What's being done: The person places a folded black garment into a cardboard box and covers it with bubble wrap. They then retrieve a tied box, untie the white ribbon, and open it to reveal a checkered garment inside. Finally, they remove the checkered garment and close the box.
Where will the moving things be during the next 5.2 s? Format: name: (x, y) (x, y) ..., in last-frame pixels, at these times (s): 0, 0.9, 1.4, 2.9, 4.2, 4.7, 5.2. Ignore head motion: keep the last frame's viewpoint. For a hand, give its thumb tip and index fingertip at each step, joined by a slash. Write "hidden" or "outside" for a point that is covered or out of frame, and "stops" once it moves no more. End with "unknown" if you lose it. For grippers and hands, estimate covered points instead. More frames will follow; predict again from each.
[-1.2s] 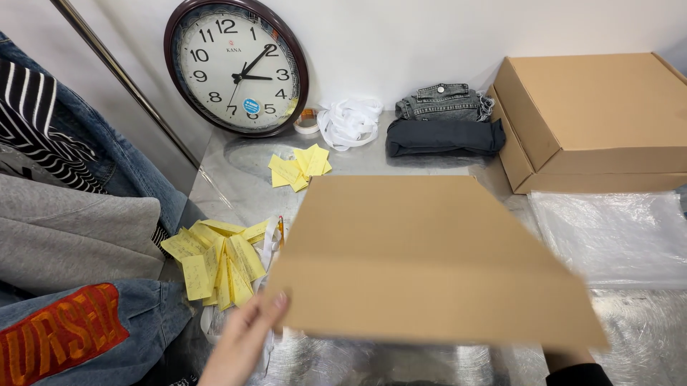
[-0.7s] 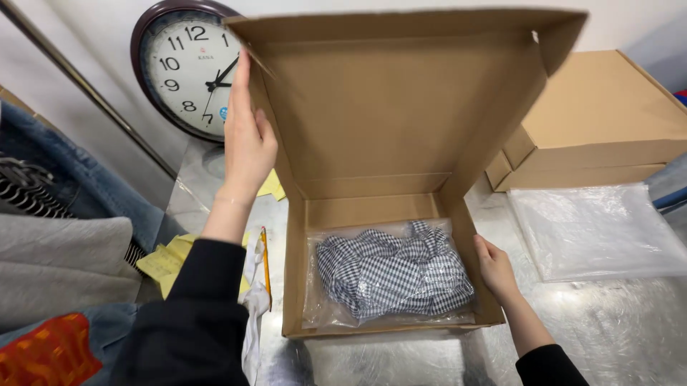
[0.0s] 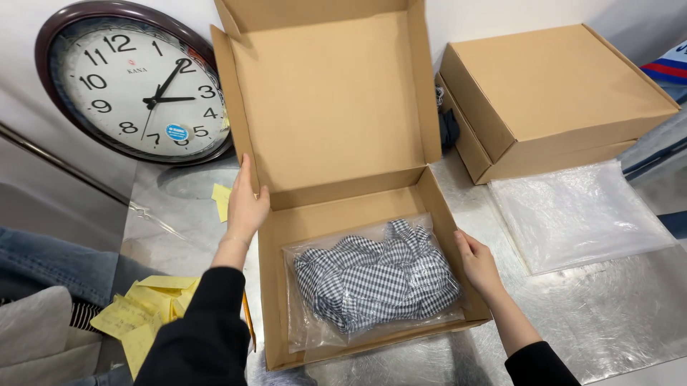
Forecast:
brown cardboard box with hinged lid: (349, 198) (348, 196) (348, 196) (344, 194) (379, 283) (391, 278) (391, 271)
checkered garment in clear plastic bag: (374, 281) (376, 273) (601, 303) (602, 317) stops
left hand: (263, 190)/(245, 154) (330, 264)/(311, 255) (543, 303)/(531, 297) (252, 144)/(244, 142) unknown
right hand: (456, 233)/(453, 230) (439, 238)/(446, 232) outside (457, 256)/(456, 237) (472, 289)/(470, 281) (547, 265)/(529, 247) (553, 220)/(544, 203)

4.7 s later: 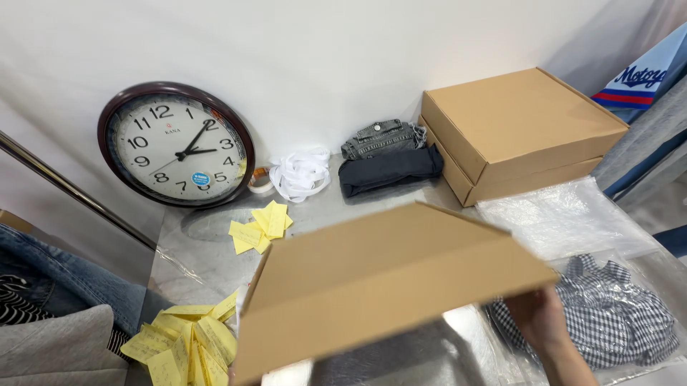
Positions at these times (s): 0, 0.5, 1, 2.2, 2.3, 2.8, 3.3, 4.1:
brown cardboard box with hinged lid: (386, 287) (372, 257) (367, 274) (373, 265) (368, 264) (365, 259) (512, 141) (564, 70)
left hand: (215, 345)/(226, 322) (245, 318)/(224, 293) (201, 312)/(205, 257) (268, 324)/(251, 297) (274, 332)/(265, 314) (289, 341)/(286, 329) (398, 219)/(386, 207) (483, 142)/(453, 142)
right hand: (532, 271)/(515, 257) (522, 225)/(513, 212) (560, 210)/(514, 185) (497, 270)/(491, 229) (482, 272)/(476, 251) (475, 275)/(465, 275) (638, 193)/(627, 187) (633, 107)/(625, 111)

